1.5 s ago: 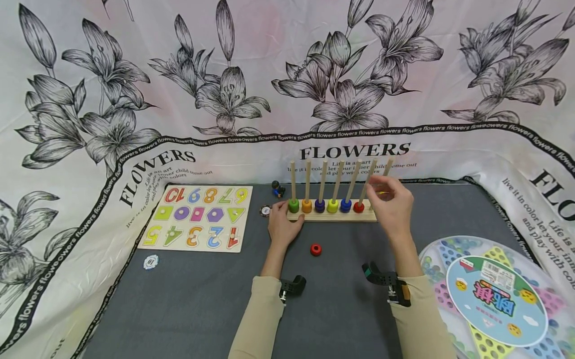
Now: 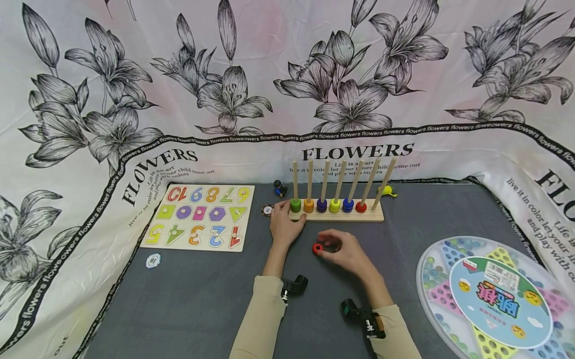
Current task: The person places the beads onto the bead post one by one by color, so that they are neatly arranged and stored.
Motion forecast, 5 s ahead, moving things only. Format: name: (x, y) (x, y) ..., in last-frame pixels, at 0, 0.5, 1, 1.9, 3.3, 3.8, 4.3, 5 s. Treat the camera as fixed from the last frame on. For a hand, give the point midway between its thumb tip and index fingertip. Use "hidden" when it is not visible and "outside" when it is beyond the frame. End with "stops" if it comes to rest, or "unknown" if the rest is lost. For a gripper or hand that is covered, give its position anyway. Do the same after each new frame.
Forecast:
red ring bead: (318, 248) (318, 248) (322, 243) (336, 230) (361, 185) (372, 168) (381, 154) (366, 188)
right hand: (321, 243) (320, 243) (325, 239) (339, 227) (365, 184) (377, 166) (384, 153) (384, 152)

